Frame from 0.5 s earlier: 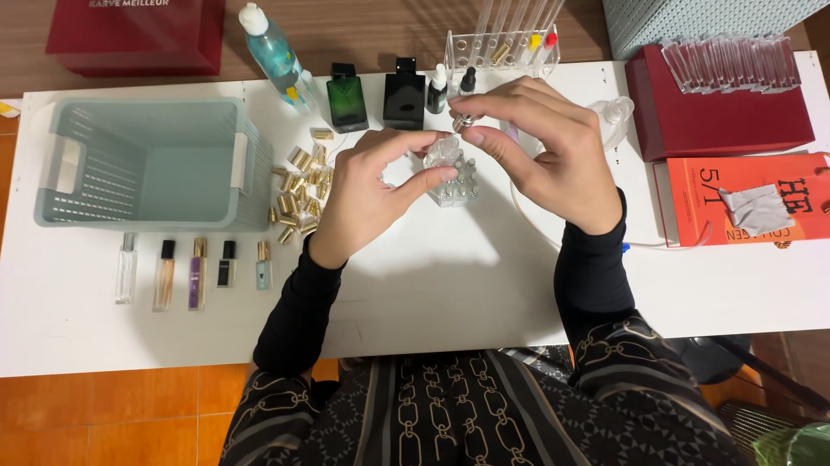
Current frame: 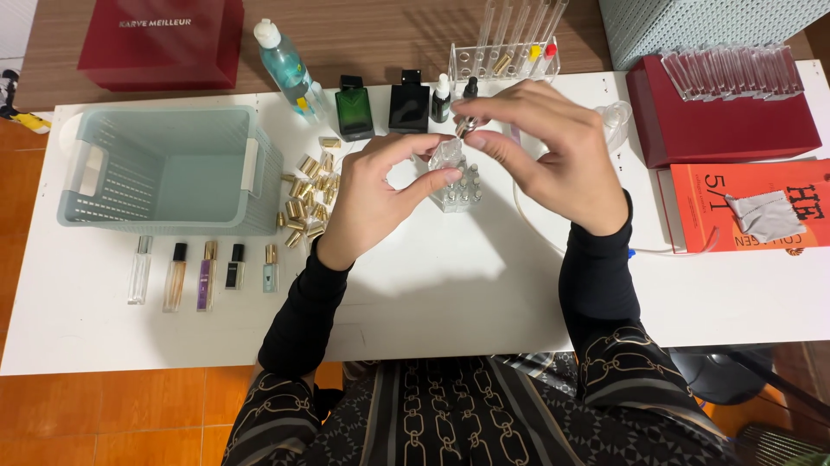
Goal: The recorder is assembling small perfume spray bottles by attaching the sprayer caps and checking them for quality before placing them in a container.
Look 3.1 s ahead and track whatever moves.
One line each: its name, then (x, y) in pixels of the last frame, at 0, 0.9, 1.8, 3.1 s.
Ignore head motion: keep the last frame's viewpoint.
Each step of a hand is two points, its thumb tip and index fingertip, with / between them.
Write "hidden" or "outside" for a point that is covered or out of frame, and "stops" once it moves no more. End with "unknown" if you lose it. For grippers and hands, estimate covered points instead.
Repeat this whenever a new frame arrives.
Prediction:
silver sprayer cap: (464, 126) (460, 139) (459, 145) (461, 151)
left hand: (454, 177)/(444, 140) (456, 178)/(445, 145) (456, 183)/(441, 154) (452, 177)/(431, 155)
right hand: (469, 142)/(466, 108) (453, 158)/(455, 97) (457, 154)/(464, 119) (454, 171)/(447, 142)

